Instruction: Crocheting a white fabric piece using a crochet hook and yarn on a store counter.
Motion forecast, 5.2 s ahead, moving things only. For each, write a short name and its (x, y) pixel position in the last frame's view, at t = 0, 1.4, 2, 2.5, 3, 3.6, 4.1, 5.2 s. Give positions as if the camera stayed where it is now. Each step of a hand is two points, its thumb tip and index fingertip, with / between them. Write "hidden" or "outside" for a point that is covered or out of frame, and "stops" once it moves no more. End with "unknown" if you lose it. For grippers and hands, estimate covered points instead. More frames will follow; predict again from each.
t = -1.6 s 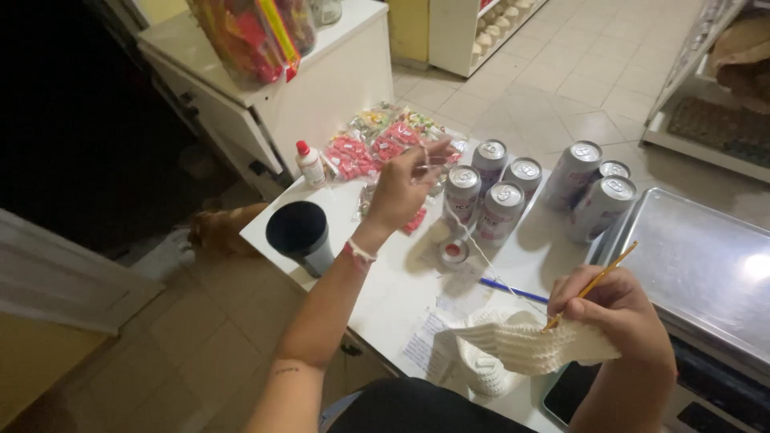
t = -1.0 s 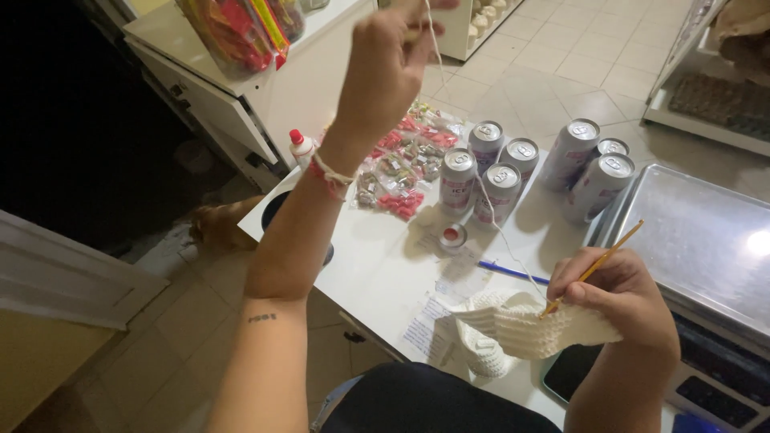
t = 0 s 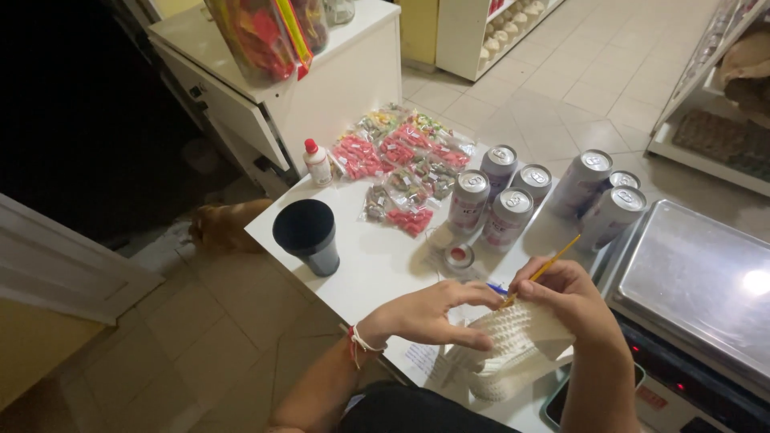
yellow crochet hook: (544, 267) (551, 271) (586, 281) (594, 321) (625, 350) (626, 380) (548, 371) (579, 316)
white crocheted fabric with yarn: (520, 337) (517, 333) (523, 331) (524, 351) (529, 368) (531, 359) stops
left hand: (487, 346)/(502, 316) (500, 308)/(500, 315) (504, 310)/(508, 291) (507, 310)/(515, 307) (513, 338)/(526, 324) (506, 324)/(518, 317) (512, 330)/(506, 321) (514, 350)/(520, 337)
right hand: (515, 287)/(510, 289) (516, 279)/(511, 284) (547, 281)/(563, 285) (599, 319)/(551, 316) (610, 350)/(644, 342) (606, 371)/(687, 383) (534, 383)/(570, 405) (587, 309)/(591, 308)

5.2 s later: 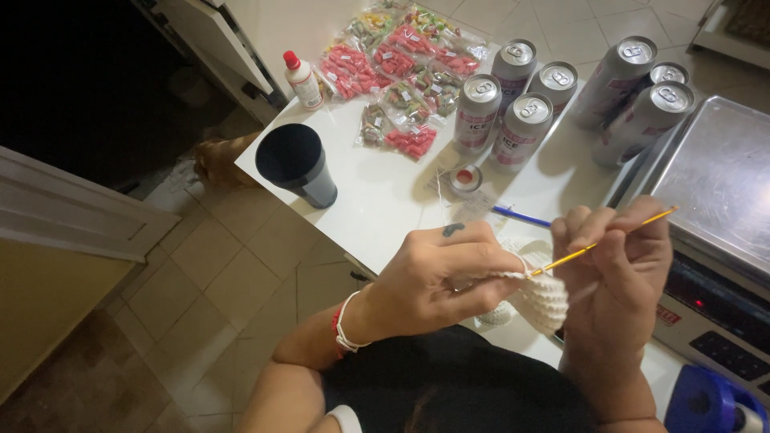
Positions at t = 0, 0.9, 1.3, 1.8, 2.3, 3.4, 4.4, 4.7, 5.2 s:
yellow crochet hook: (599, 243) (572, 280) (616, 252) (610, 255) (561, 228) (628, 278) (577, 250) (619, 234) (576, 275)
white crocheted fabric with yarn: (538, 297) (537, 293) (535, 296) (504, 308) (523, 280) (534, 275) (535, 275) (535, 271) (525, 269)
left hand: (517, 286)/(524, 271) (515, 284)/(536, 246) (511, 291)/(513, 278) (497, 296)/(506, 290) (504, 269)/(513, 249) (514, 233)/(503, 225) (515, 259)/(524, 230) (505, 252)/(509, 236) (508, 226)/(492, 228)
right hand: (611, 234)/(615, 233) (567, 292)/(618, 297) (617, 255)/(634, 246) (608, 254)/(630, 247) (569, 219)/(574, 227) (616, 270)/(659, 282) (572, 258)/(597, 247) (622, 225)/(632, 227) (558, 263)/(566, 265)

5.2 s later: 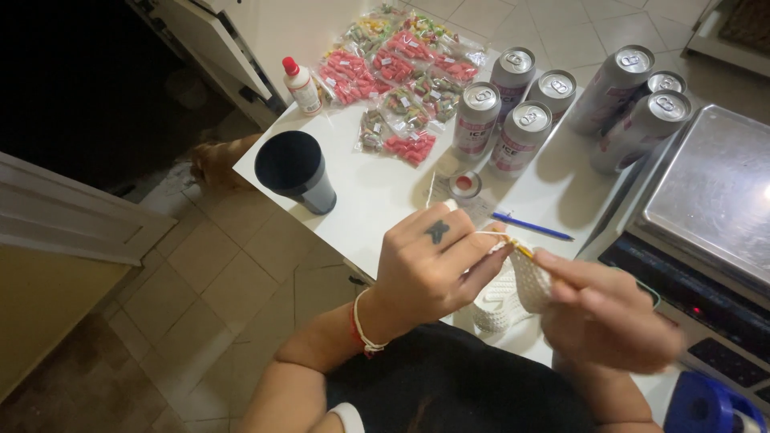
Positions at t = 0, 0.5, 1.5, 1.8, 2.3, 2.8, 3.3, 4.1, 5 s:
yellow crochet hook: (577, 286) (602, 252) (563, 239) (598, 230) (616, 247) (557, 293) (605, 251) (591, 272) (607, 244)
white crocheted fabric with yarn: (527, 281) (543, 290) (529, 285) (539, 281) (540, 279) (519, 284) (547, 284) (535, 277) (527, 305)
left hand: (510, 239)/(495, 240) (521, 272)/(531, 243) (514, 275)/(521, 258) (513, 261)/(508, 242) (515, 249)/(496, 238) (513, 242)/(489, 241) (522, 271)/(514, 264) (514, 240)/(500, 234) (508, 287)/(510, 289)
right hand: (560, 274)/(568, 276) (602, 259)/(623, 249) (566, 232)/(575, 238) (594, 223)/(604, 231) (603, 233)/(636, 240) (531, 278)/(561, 296) (610, 246)/(620, 246) (568, 262)/(581, 267) (614, 244)/(619, 238)

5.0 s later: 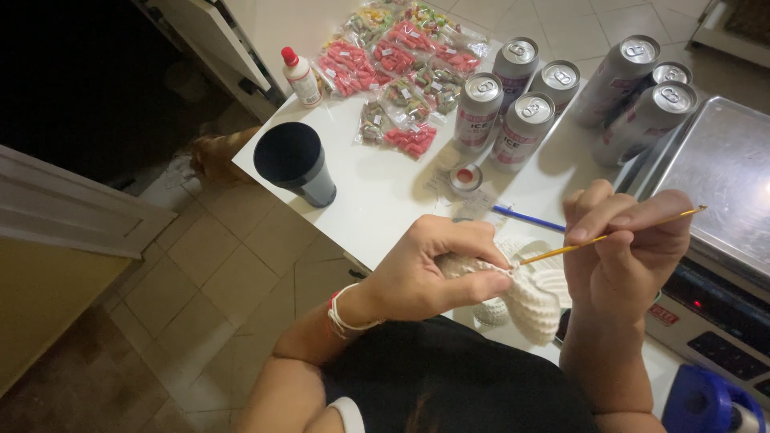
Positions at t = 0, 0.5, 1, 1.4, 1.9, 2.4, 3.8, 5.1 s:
yellow crochet hook: (609, 237) (570, 225) (606, 224) (632, 241) (583, 301) (593, 246) (573, 252) (587, 224)
white crocheted fabric with yarn: (527, 298) (520, 287) (541, 274) (547, 276) (533, 279) (544, 276) (539, 271) (539, 277)
left hand: (508, 281)/(510, 282) (507, 274)/(510, 270) (513, 252)/(504, 237) (517, 242)/(500, 236) (521, 235)/(494, 234) (519, 265)/(523, 244) (511, 260)/(527, 226) (512, 258)/(519, 235)
right hand: (616, 236)/(621, 231) (579, 213)/(583, 222) (607, 218)/(613, 226) (626, 228)/(640, 231) (565, 294)/(587, 288) (601, 247)/(610, 239) (571, 255)/(586, 247) (594, 213)/(588, 224)

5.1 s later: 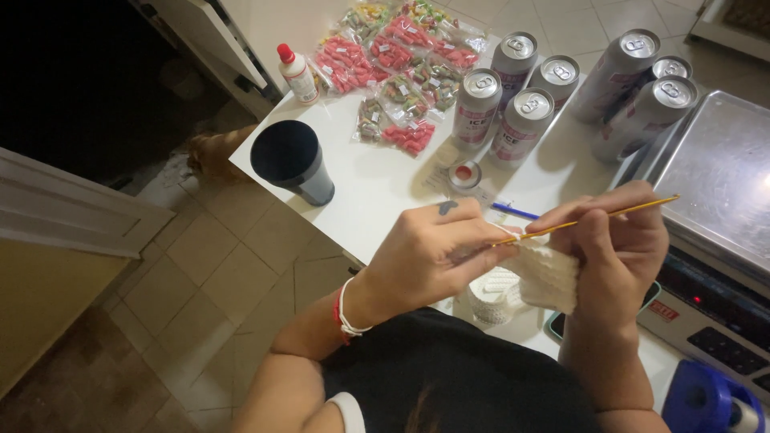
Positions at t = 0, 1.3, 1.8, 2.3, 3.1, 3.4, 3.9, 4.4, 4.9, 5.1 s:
yellow crochet hook: (587, 220) (554, 258) (620, 222) (567, 271) (615, 243) (593, 237) (557, 225) (590, 214) (617, 225) (606, 241)
white crocheted fabric with yarn: (539, 274) (525, 274) (547, 272) (528, 273) (527, 301) (512, 308) (523, 276) (535, 273) stops
left hand: (512, 255)/(519, 232) (512, 246)/(520, 214) (511, 254)/(515, 242) (516, 233)/(508, 222) (512, 286)/(507, 287) (499, 294)/(500, 291) (513, 264)/(517, 246) (503, 257)/(501, 238) (503, 244)/(498, 241) (502, 240)/(493, 233)
right hand: (594, 209)/(588, 220) (549, 258)/(560, 263) (638, 208)/(633, 219) (555, 267)/(564, 265) (623, 249)/(623, 236) (611, 231)/(605, 225) (565, 220)/(556, 226) (602, 202)/(604, 206) (616, 209)/(629, 221) (616, 233)/(639, 242)

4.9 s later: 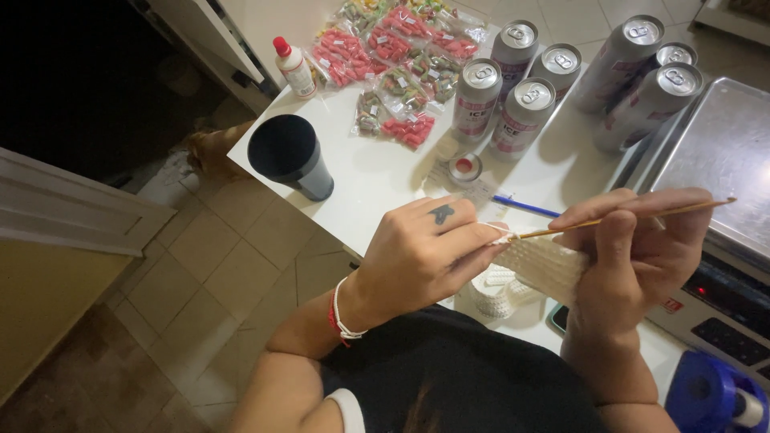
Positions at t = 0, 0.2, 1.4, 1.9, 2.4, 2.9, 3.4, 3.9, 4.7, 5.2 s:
yellow crochet hook: (618, 219) (607, 235) (606, 214) (555, 268) (587, 231) (601, 234) (551, 215) (562, 208) (627, 225) (567, 279)
white crocheted fabric with yarn: (541, 266) (538, 265) (539, 262) (519, 262) (535, 274) (506, 290) (518, 261) (525, 256) (538, 259) (525, 261)
left hand: (502, 240)/(497, 237) (501, 236)/(492, 228) (500, 248)/(509, 232) (502, 222)/(494, 218) (504, 261)/(516, 232) (493, 282)/(493, 280) (507, 252)/(514, 236) (500, 251)/(490, 233) (498, 237)/(503, 221) (498, 227)/(494, 220)
right hand: (617, 202)/(631, 214) (618, 227)/(642, 236) (626, 202)/(623, 204) (544, 267)/(556, 263) (596, 234)/(603, 226) (617, 233)/(621, 222) (566, 204)/(567, 212) (559, 197)/(564, 209) (629, 203)/(628, 220) (555, 281)/(568, 273)

